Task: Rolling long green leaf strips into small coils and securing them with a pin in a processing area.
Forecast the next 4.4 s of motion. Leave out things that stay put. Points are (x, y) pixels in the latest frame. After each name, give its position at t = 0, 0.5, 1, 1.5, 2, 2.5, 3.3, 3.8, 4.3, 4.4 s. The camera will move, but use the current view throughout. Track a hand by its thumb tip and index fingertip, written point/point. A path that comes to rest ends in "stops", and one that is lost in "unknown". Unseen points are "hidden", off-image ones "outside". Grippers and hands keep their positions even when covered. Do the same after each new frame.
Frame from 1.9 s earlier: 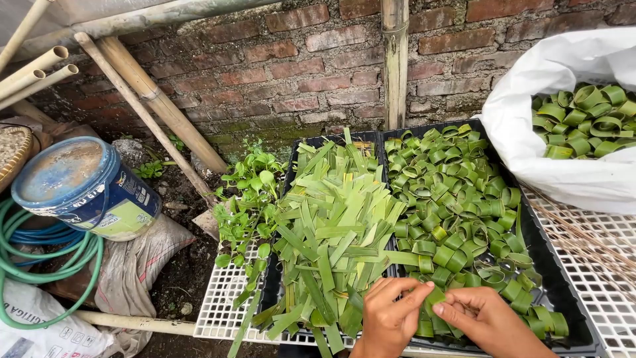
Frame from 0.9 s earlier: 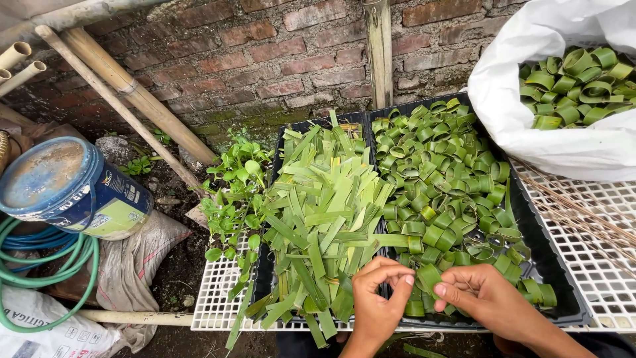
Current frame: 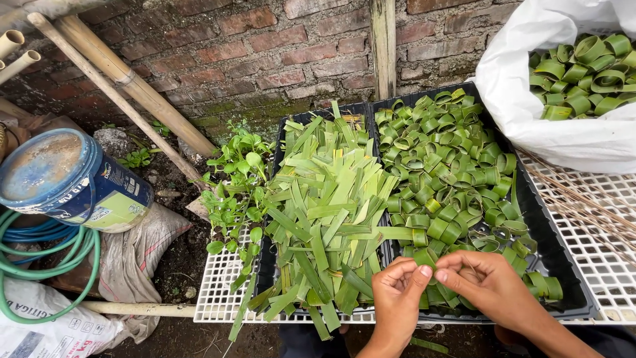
green leaf strip: (424, 261) (423, 259) (425, 260) (431, 268) (437, 269) (443, 273) (444, 283) (439, 276) (444, 276) (444, 275)
left hand: (430, 268)/(432, 274) (426, 267)/(427, 263) (433, 274)/(431, 262) (433, 277)/(443, 280) (440, 282)/(440, 268) (443, 286)/(445, 277) (442, 289)/(446, 294) (433, 282)/(438, 278) (441, 283)/(446, 288) (439, 282)/(444, 288)
right hand: (438, 276)/(431, 275) (444, 279)/(438, 275) (447, 280)/(447, 275) (444, 279)/(445, 278) (443, 283)/(449, 287) (447, 290)/(450, 295) (447, 295)/(460, 309) (451, 287)/(450, 285) (452, 287)/(451, 289) (452, 286)/(452, 290)

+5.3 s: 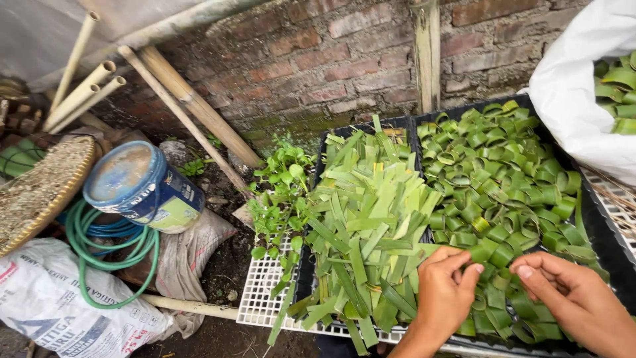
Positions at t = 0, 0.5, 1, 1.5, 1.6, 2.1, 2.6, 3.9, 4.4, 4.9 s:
long green leaf strip: hidden hidden (332, 245) (344, 244) (344, 251) (412, 285) hidden hidden hidden hidden
pale green leaf strip: hidden hidden hidden hidden hidden hidden hidden hidden (358, 277) (374, 248)
thin wooden pin stick: hidden hidden hidden (488, 308) (486, 309) (481, 302) (476, 294) (480, 320) (487, 322) (480, 326)
left hand: (481, 265)/(476, 254) (363, 262)/(346, 254) (363, 272)/(357, 268) (328, 246)/(333, 241) (329, 241)/(333, 240) (395, 251)/(393, 251) (355, 248)/(341, 237) (367, 289)/(349, 301) (364, 271)/(358, 269) (380, 270)/(377, 264)
right hand: (522, 274)/(510, 273) (503, 296)/(496, 291) (492, 304)/(486, 301) (481, 316)/(479, 313) (480, 318)/(479, 314) (452, 321)/(445, 296) (470, 306)/(459, 292) (466, 332)/(458, 324) (470, 334)/(464, 325) (465, 336)/(458, 326)

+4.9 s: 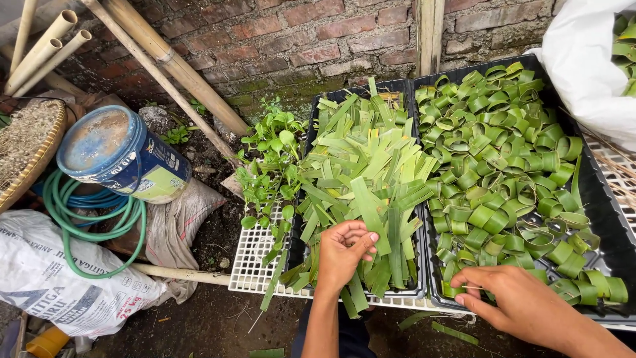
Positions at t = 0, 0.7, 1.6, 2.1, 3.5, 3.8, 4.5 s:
pale green leaf strip: (370, 214) (372, 197) stops
dark green leaf strip: hidden hidden (350, 249) (426, 268) (437, 265) (426, 261) (420, 259)
thin leaf sliver: hidden hidden hidden hidden (508, 206) (569, 203) hidden
thin wooden pin stick: (472, 288) (470, 289) (460, 295) hidden hidden hidden hidden
left hand: (375, 236)/(372, 230) (344, 198)/(340, 189) (323, 229)/(324, 227) (401, 231)/(400, 229) (435, 272)/(435, 278) (430, 271)/(432, 277) (415, 243)/(415, 247)
right hand: (457, 298)/(450, 289) (457, 301)/(448, 291) (452, 304)/(449, 300) (439, 272)/(418, 294) (553, 189)/(553, 189) (575, 176)/(573, 182) (433, 288)/(426, 272)

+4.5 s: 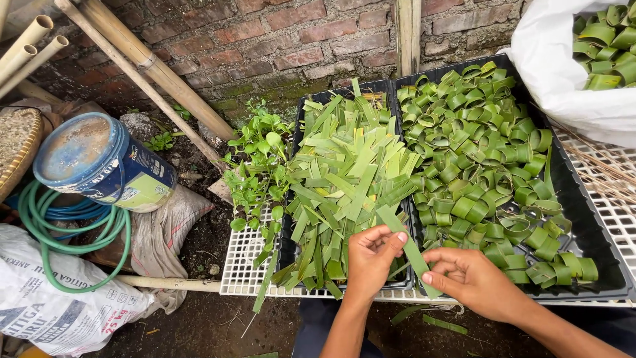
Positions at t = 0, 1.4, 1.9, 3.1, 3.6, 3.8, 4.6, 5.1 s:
dark green leaf strip: (410, 251) (427, 255) (438, 265) (442, 247) (435, 242) (435, 243) (426, 235) (434, 239)
left hand: (405, 234)/(405, 239) (416, 240)/(421, 230) (417, 250)/(436, 250) (438, 253)/(440, 252) (436, 249)/(436, 250) (436, 250)/(434, 250) (431, 243)/(434, 240) (443, 255)/(440, 241)
right hand: (424, 278)/(417, 263) (434, 267)/(430, 269) (443, 269)/(428, 270) (448, 259)/(441, 267) (443, 258)/(441, 255) (441, 259)/(440, 258) (452, 259)/(445, 258) (456, 256)/(451, 248)

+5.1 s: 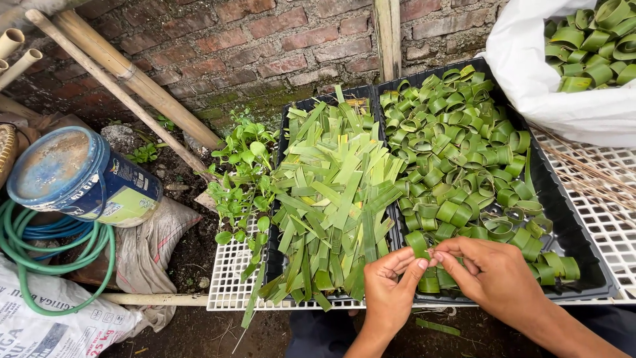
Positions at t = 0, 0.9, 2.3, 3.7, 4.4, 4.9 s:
dark green leaf strip: (417, 245) (421, 252) (435, 251) (431, 255) (427, 245) hidden
left hand: (427, 261)/(423, 247) (421, 261)/(428, 267) (430, 265)/(429, 254) (427, 265)/(431, 258) (432, 259)/(431, 256) (404, 218)/(403, 201)
right hand: (440, 260)/(435, 253) (435, 268)/(435, 264) (441, 263)/(441, 266) (442, 266)/(439, 267) (443, 258)/(437, 264) (470, 232)/(459, 230)

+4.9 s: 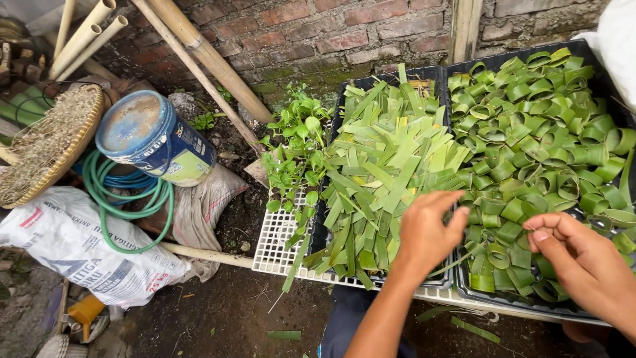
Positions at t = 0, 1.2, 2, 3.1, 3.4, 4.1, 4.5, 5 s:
wide green leaf strip: hidden (412, 230) (463, 244) (490, 265) (491, 267) (487, 268) (491, 251) (493, 250)
left hand: (464, 209)/(464, 192) (410, 229)/(406, 236) (462, 246)/(458, 240) (468, 256)/(482, 261) (470, 257)/(486, 258) (470, 258)/(486, 265) (486, 260)/(487, 259) (488, 259)/(490, 259)
right hand: (539, 234)/(525, 230) (485, 276)/(481, 260) (487, 274)/(472, 261) (483, 278)/(477, 292) (488, 277)/(478, 289) (492, 267)/(477, 290) (498, 257)/(487, 266) (496, 263)/(484, 264)

